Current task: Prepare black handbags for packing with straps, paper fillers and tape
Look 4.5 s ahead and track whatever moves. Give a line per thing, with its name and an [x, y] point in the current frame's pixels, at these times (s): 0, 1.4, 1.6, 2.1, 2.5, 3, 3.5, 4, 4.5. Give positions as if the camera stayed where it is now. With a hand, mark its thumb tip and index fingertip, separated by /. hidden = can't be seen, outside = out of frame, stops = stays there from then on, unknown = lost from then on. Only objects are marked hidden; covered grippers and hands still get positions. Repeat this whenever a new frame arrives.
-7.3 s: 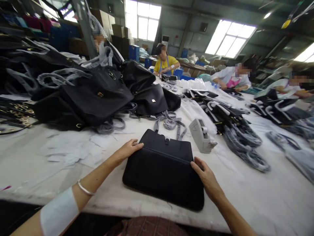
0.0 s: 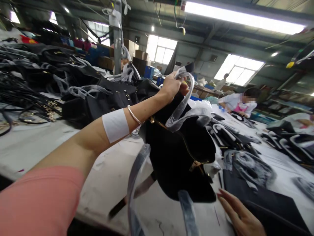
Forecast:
black handbag with gold clasp: [179, 154] [156, 166] [153, 162] [140, 181] [147, 180] [160, 189] [164, 196] [161, 194] [160, 198]
left hand: [183, 77]/[186, 76] [144, 132]/[141, 132] [151, 124]/[149, 125] [171, 151]/[174, 148] [157, 207]/[179, 196] [154, 229]/[185, 218] outside outside outside
right hand: [213, 203]/[211, 194] [183, 149]/[184, 149] [182, 158]/[184, 160] [183, 169]/[182, 162] [173, 168]/[176, 177] [183, 157]/[180, 160] [176, 157]/[178, 164] [186, 161]/[188, 158] [186, 199]/[188, 206]

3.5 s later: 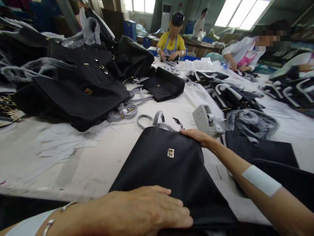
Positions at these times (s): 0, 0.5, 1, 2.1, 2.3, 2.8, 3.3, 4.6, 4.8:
black handbag with gold clasp: [167, 176] [164, 174] [163, 176] [159, 175] [159, 173] [160, 172] [159, 172] [156, 172] [155, 177]
white paper sleeve: hidden hidden hidden hidden hidden hidden hidden [162, 126] [166, 143]
left hand: [165, 235]/[196, 226] [202, 226]/[198, 205] outside/[208, 213] [190, 141]/[185, 137] [187, 143]/[183, 138] [182, 134]/[183, 131] [151, 171]/[160, 153] [160, 147]/[164, 147] [156, 127]/[163, 140]
right hand: [177, 131]/[179, 138] [187, 133]/[189, 129] [191, 172]/[192, 174] [198, 172]/[197, 171] [191, 173]/[197, 168] [176, 163]/[171, 161] [172, 172]/[164, 158] [166, 129]/[164, 129] [168, 134]/[164, 134]

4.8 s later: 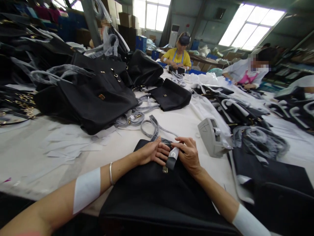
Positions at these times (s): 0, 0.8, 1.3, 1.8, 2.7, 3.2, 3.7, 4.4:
black handbag with gold clasp: [162, 190] [165, 191] [166, 191] [168, 191] stops
white paper sleeve: [174, 154] [178, 156] [184, 167] [186, 167] [186, 167] [185, 163] [189, 162] [189, 163]
left hand: [164, 137]/[170, 151] [184, 163]/[181, 160] [190, 143]/[182, 153] [190, 151]/[185, 154] [189, 147]/[186, 153] [189, 144]/[189, 150] [191, 147]/[190, 152] [190, 151]/[190, 151]
right hand: [176, 145]/[172, 145] [185, 149]/[182, 158] [184, 151]/[182, 157] [185, 152]/[181, 158] [184, 149]/[183, 155] [189, 155]/[190, 167] [189, 171]/[189, 167] [195, 172]/[193, 174]

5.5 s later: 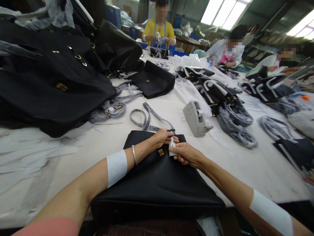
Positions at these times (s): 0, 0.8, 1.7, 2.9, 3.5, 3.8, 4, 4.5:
black handbag with gold clasp: [157, 178] [157, 179] [158, 171] [154, 174] [153, 174] [152, 174] [156, 175] [154, 162]
white paper sleeve: [172, 147] [175, 150] [164, 146] stops
left hand: [174, 135]/[174, 136] [180, 143]/[174, 142] unknown
right hand: [168, 149]/[174, 154] [183, 134]/[183, 132] [193, 188]/[190, 186] [131, 173]/[127, 164] [132, 171]/[128, 167] [133, 167]/[130, 165] [174, 142]/[170, 139] [236, 136]/[232, 136]

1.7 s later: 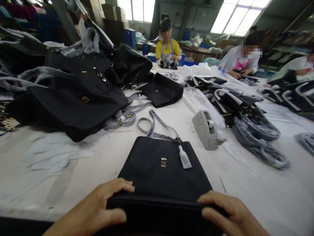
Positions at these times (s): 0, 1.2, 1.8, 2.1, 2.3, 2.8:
black handbag with gold clasp: [164, 184] [160, 186] [159, 186] [158, 186] [162, 187] [161, 173]
right hand: [203, 209]/[199, 205] [138, 182]/[134, 172] [139, 180]/[134, 175] [139, 176]/[137, 173] [180, 154]/[177, 150] [257, 151]/[253, 151]

